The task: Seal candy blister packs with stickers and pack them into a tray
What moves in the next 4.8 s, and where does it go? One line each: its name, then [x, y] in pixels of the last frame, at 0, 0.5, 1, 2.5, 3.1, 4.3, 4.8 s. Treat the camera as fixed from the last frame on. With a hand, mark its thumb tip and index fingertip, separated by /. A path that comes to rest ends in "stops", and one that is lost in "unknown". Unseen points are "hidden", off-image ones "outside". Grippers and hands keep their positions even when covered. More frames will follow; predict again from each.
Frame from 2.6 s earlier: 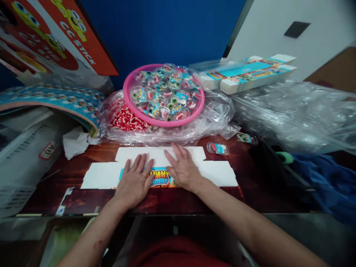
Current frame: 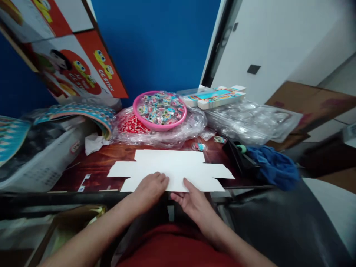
stack of flat gummy box blanks: [171, 170] [168, 160] [170, 160] [128, 164] [129, 160] [126, 158] [120, 151]
left hand: [161, 190]/[169, 184] [166, 172]/[163, 170] [169, 166]/[175, 158] [113, 205]/[123, 194] [116, 182]/[111, 170] [125, 190]/[125, 188] [119, 172]/[119, 159]
right hand: [184, 186]/[173, 177] [184, 170]/[186, 171] [155, 159]/[151, 149] [158, 182]/[145, 187] [148, 169]/[146, 167] [140, 184]/[138, 186] [134, 163]/[134, 164]

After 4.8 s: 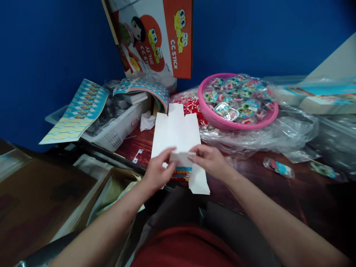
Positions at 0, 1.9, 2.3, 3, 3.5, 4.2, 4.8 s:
stack of flat gummy box blanks: [177, 141] [178, 124] [189, 164] [185, 158] [185, 156] [184, 147] [183, 141]
right hand: [190, 159]/[188, 160] [234, 135]/[221, 133] [218, 162]/[209, 156] [220, 185]/[209, 182] [213, 187]/[200, 182] [201, 178]/[196, 179] [192, 162]/[187, 155]

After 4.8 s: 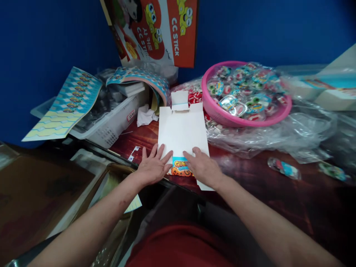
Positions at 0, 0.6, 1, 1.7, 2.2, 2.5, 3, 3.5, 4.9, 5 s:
stack of flat gummy box blanks: [182, 138] [184, 143] [184, 136] [182, 135] [185, 145] [182, 140] [184, 146] [188, 156] [198, 155] [198, 155]
left hand: [170, 166]/[171, 153] [180, 178]/[183, 178] [177, 166]/[183, 164] [181, 156]/[173, 137] [179, 201]/[184, 195] [184, 188]/[188, 180] [159, 180]/[160, 164] [180, 151]/[171, 129] [197, 185]/[188, 133] [196, 185]/[189, 133]
right hand: [192, 162]/[187, 154] [218, 193]/[211, 189] [218, 189]/[206, 186] [201, 160]/[202, 146] [199, 202]/[192, 201] [192, 180]/[189, 167] [207, 185]/[202, 171] [190, 153]/[186, 139] [186, 167]/[186, 136] [186, 168]/[185, 137]

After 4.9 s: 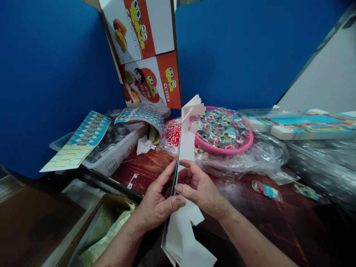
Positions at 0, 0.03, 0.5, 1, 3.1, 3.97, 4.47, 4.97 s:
stack of flat gummy box blanks: [185, 178] [185, 178] [187, 165] [163, 89] [155, 112] stops
white and blue cardboard tray: hidden hidden [173, 180] [117, 179] [263, 242] [310, 259] [230, 209] [232, 150]
left hand: [182, 200]/[176, 162] [182, 199]/[176, 162] [172, 182]/[172, 160] [89, 185]/[79, 174] [254, 147]/[257, 159] [310, 154]/[299, 168] [229, 140]/[224, 133] [167, 171]/[166, 161]
right hand: [175, 187]/[176, 164] [175, 187]/[175, 164] [184, 179]/[176, 164] [147, 101]/[147, 93] [268, 187]/[250, 157] [276, 166]/[276, 164] [233, 140]/[221, 136] unknown

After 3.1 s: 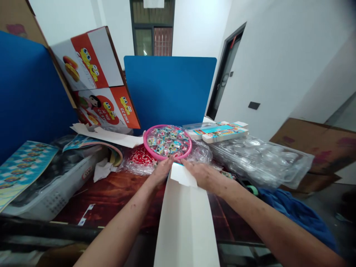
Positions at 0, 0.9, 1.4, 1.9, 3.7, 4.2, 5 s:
white and blue cardboard tray: [185, 219] [204, 217] [161, 203] [168, 159] [175, 190] [181, 200] [184, 208]
left hand: [174, 154]/[183, 161] [193, 153]/[198, 162] [152, 152]/[156, 147] [115, 187]/[119, 178] [158, 149]/[157, 144] [161, 149]/[174, 157] [166, 149]/[176, 157]
right hand: [187, 179]/[178, 160] [192, 164]/[195, 162] [164, 151]/[158, 149] unknown

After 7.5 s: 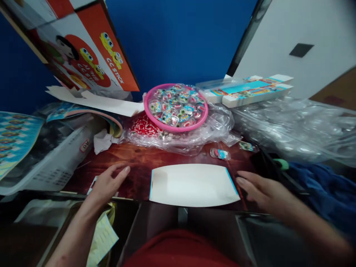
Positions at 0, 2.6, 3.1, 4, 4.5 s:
white and blue cardboard tray: [193, 185] [196, 175] [192, 176] [185, 171] [185, 171]
candy blister pack: [220, 154] hidden [166, 180] [159, 182] [159, 182]
candy blister pack: [248, 146] hidden [182, 178] [172, 179] [172, 179]
left hand: [133, 173]/[130, 167] [185, 209]/[175, 191] [179, 210]/[170, 199] [154, 165]/[152, 153] [176, 120]/[170, 123]

